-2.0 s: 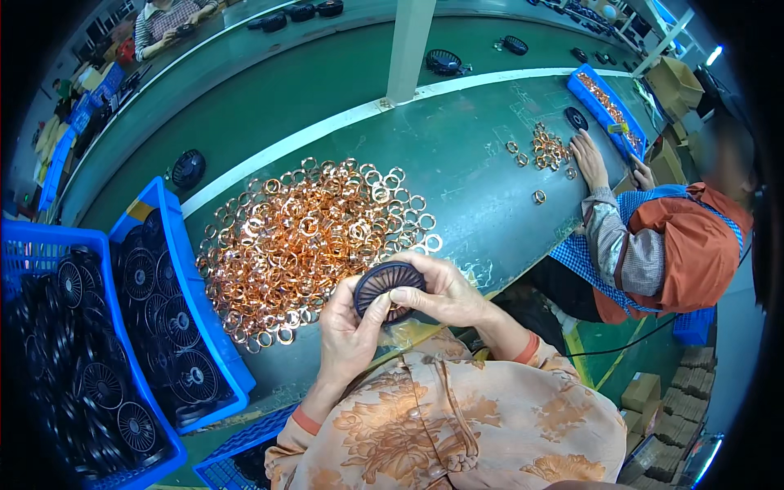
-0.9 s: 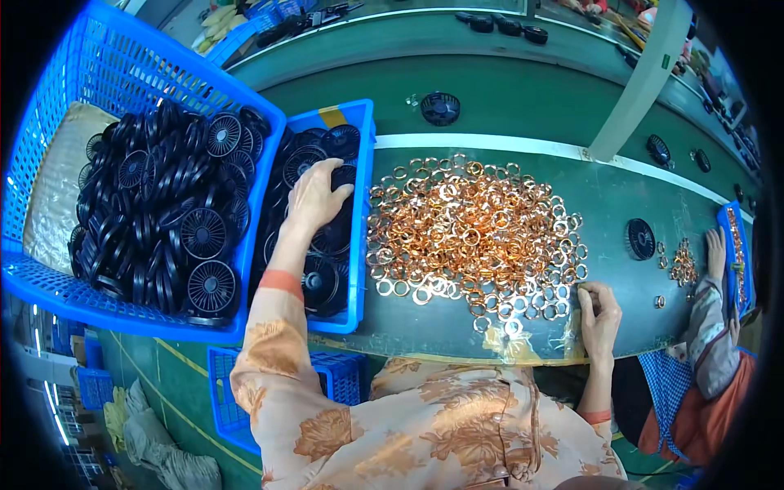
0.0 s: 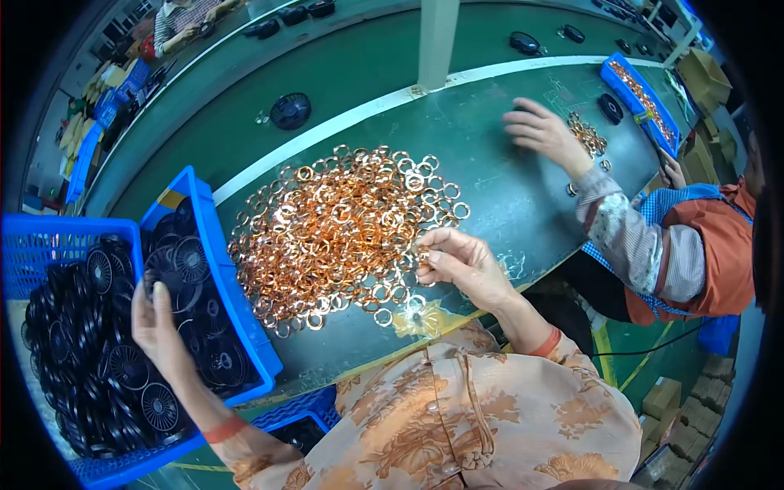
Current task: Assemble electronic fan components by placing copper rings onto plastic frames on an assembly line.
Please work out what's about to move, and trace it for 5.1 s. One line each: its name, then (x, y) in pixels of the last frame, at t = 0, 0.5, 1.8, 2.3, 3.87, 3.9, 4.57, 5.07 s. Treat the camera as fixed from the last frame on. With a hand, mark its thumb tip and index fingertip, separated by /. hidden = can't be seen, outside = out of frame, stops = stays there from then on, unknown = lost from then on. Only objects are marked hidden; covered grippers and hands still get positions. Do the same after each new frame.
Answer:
black round fan grille: (169, 284) (369, 289) (396, 314) (399, 298) (447, 261) (458, 234) (504, 130) (504, 130)
copper ring: (424, 255) (400, 274) hidden hidden hidden hidden hidden hidden
left hand: (167, 284)/(158, 273) (347, 288)/(363, 280) (375, 289)/(390, 293) (376, 293)/(390, 292) (425, 303)/(402, 260) (419, 305)/(394, 261) (358, 300)/(344, 269) (232, 330)/(204, 321)
right hand: (428, 258)/(420, 247) (401, 289)/(395, 264) (406, 326)/(395, 309) (404, 314)/(397, 295) (447, 264)/(441, 249) (458, 240)/(456, 225) (458, 201)/(452, 194) (479, 203)/(471, 206)

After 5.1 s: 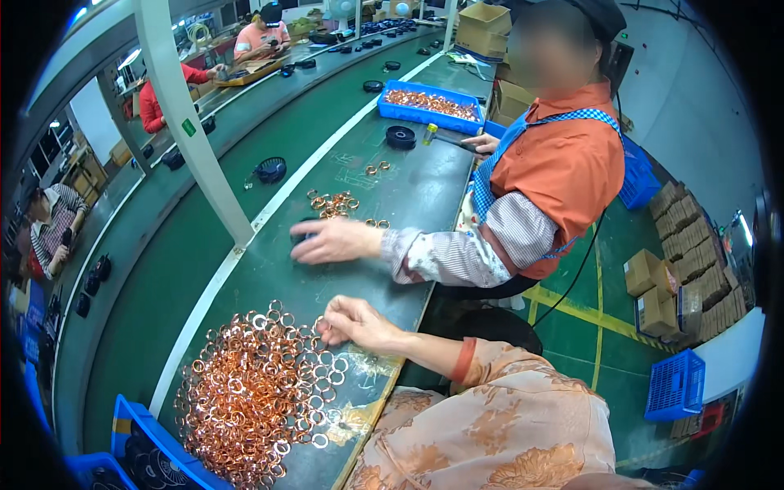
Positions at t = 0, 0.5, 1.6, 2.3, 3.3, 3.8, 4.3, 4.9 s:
black round fan grille: hidden hidden (257, 415) (272, 410) (288, 422) (323, 424) (347, 292) (346, 270)
copper ring: (321, 327) (308, 385) (286, 389) (287, 403) (290, 424) (325, 424) hidden hidden
left hand: outside outside (253, 426)/(251, 411) (263, 423)/(267, 408) (284, 427)/(285, 413) (324, 428)/(314, 415) (313, 431)/(274, 413) outside
right hand: (325, 314)/(323, 319) (311, 387)/(308, 387) (292, 390)/(279, 380) (297, 407)/(279, 394) (304, 424)/(287, 415) (323, 425)/(310, 418) (355, 301)/(351, 285) (341, 314)/(344, 311)

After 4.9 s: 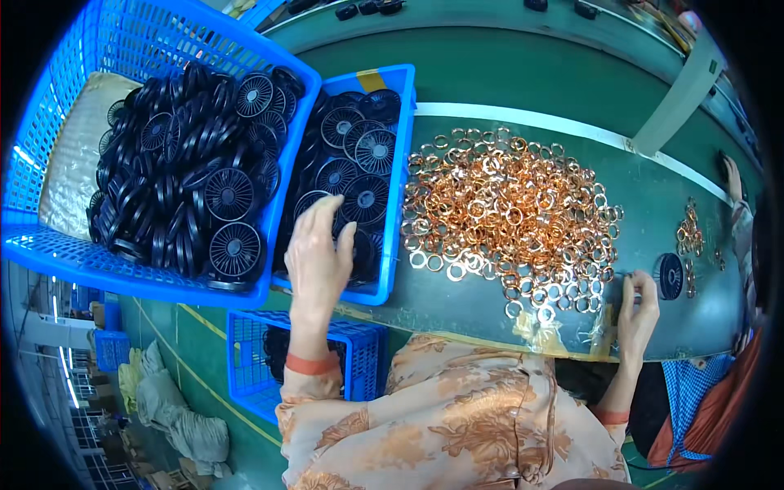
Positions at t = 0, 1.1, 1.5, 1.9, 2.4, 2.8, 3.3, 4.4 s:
black round fan grille: (317, 213) (538, 278) (538, 278) (536, 287) (535, 297) (544, 321) (628, 300) (666, 288)
copper ring: hidden (556, 286) (533, 282) (530, 288) (528, 298) (534, 322) hidden hidden
left hand: (352, 227)/(338, 200) (515, 261)/(530, 259) (512, 269)/(526, 268) (520, 275)/(528, 281) (521, 281)/(526, 290) (532, 311)/(536, 311) (566, 320)/(575, 277) (328, 222)/(318, 221)
right hand: (629, 282)/(630, 283) (556, 300)/(559, 277) (534, 295)/(541, 274) (534, 302)/(539, 286) (529, 313)/(538, 302) (533, 341)/(542, 312) (614, 317)/(626, 303) (602, 299)/(604, 296)

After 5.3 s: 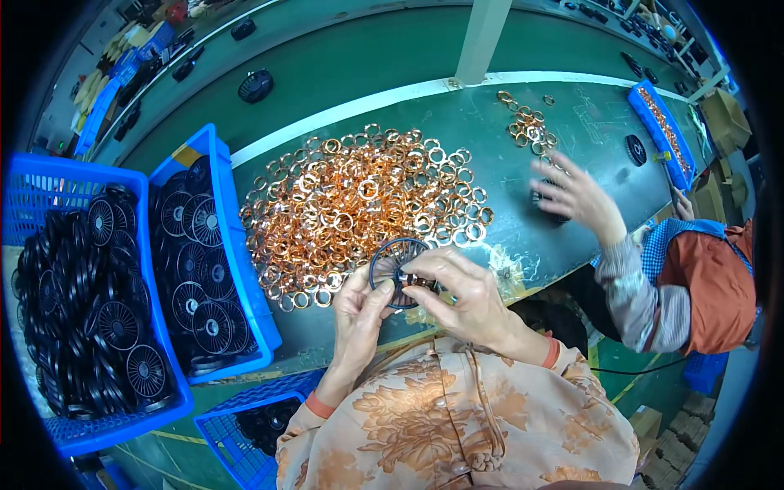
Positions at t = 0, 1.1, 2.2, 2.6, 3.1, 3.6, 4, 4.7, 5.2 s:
black round fan grille: (402, 273) (439, 291) (605, 130) (605, 130) (605, 130) hidden hidden hidden hidden
black round fan grille: hidden hidden hidden hidden hidden hidden (203, 231) (210, 226) (376, 269)
copper ring: (405, 279) (432, 293) hidden hidden hidden hidden hidden hidden hidden
copper ring: hidden hidden hidden hidden hidden hidden (491, 215) (419, 252) (422, 261)
small bunch of copper rings: (529, 127) (529, 127) (518, 139) (486, 171) (465, 161) hidden hidden hidden hidden
left hand: (387, 282)/(391, 262) (430, 294)/(427, 279) (399, 293)/(386, 261) (396, 294)/(388, 266) (398, 299)/(394, 274) (371, 297)/(367, 276) (210, 254)/(197, 239) (213, 234)/(203, 234) (363, 272)/(366, 258)
right hand: (415, 288)/(412, 264) (431, 305)/(427, 272) (502, 98)/(507, 87) (540, 145)/(544, 127) (492, 169)/(488, 152) (495, 234)/(498, 233) (495, 220)/(492, 212) (430, 257)/(421, 240) (431, 271)/(425, 249)

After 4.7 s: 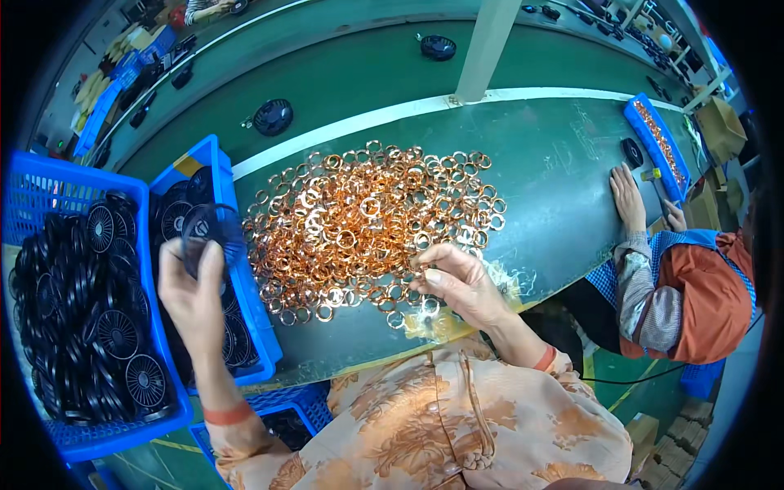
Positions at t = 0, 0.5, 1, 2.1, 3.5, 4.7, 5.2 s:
black round fan grille: (212, 240) (376, 286) (382, 289) (454, 274) hidden hidden hidden
black round fan grille: hidden hidden hidden hidden hidden (377, 293) (390, 319)
copper ring: (419, 268) (422, 278) (384, 294) hidden hidden hidden hidden
copper ring: hidden hidden hidden hidden (422, 259) (373, 300) (389, 323)
left hand: (215, 247)/(205, 247) (363, 288)/(366, 274) (361, 292)/(372, 282) (444, 306)/(427, 261) (214, 239)/(200, 223) (359, 301)/(372, 289) (382, 310)/(396, 305)
right hand: (429, 274)/(420, 257) (430, 287)/(424, 266) (393, 308)/(389, 284) (457, 281)/(454, 259) (434, 269)/(421, 247) (387, 310)/(378, 289) (402, 336)/(392, 317)

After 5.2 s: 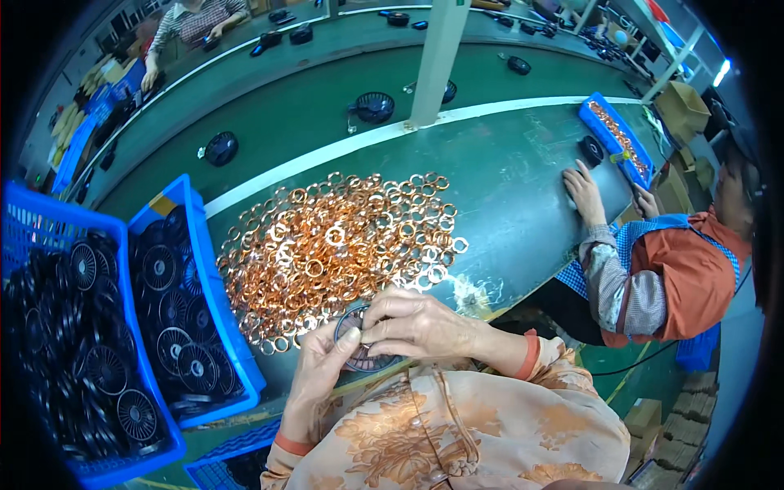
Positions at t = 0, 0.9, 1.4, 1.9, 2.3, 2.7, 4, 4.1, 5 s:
black round fan grille: (366, 339) (518, 177) (518, 177) hidden hidden hidden hidden hidden hidden
black round fan grille: hidden hidden hidden (185, 317) (315, 314) (340, 311) (393, 341) (397, 343) (516, 172)
copper ring: hidden hidden (466, 193) (373, 290) (351, 314) (340, 318) (393, 341) (396, 343) hidden
left hand: (356, 330)/(369, 325) (243, 335)/(223, 316) (215, 328)/(189, 296) (190, 329)/(185, 324) (288, 326)/(291, 320) (320, 323)/(324, 308) (394, 348)/(391, 320) (398, 347)/(395, 322) (210, 302)/(186, 279)
right hand: (378, 353)/(366, 336) (479, 190)/(479, 172) (465, 202)/(466, 198) (386, 297)/(371, 281) (361, 324)/(346, 305) (352, 327)/(340, 308) (390, 337)/(379, 325) (393, 338)/(385, 328) (471, 220)/(467, 215)

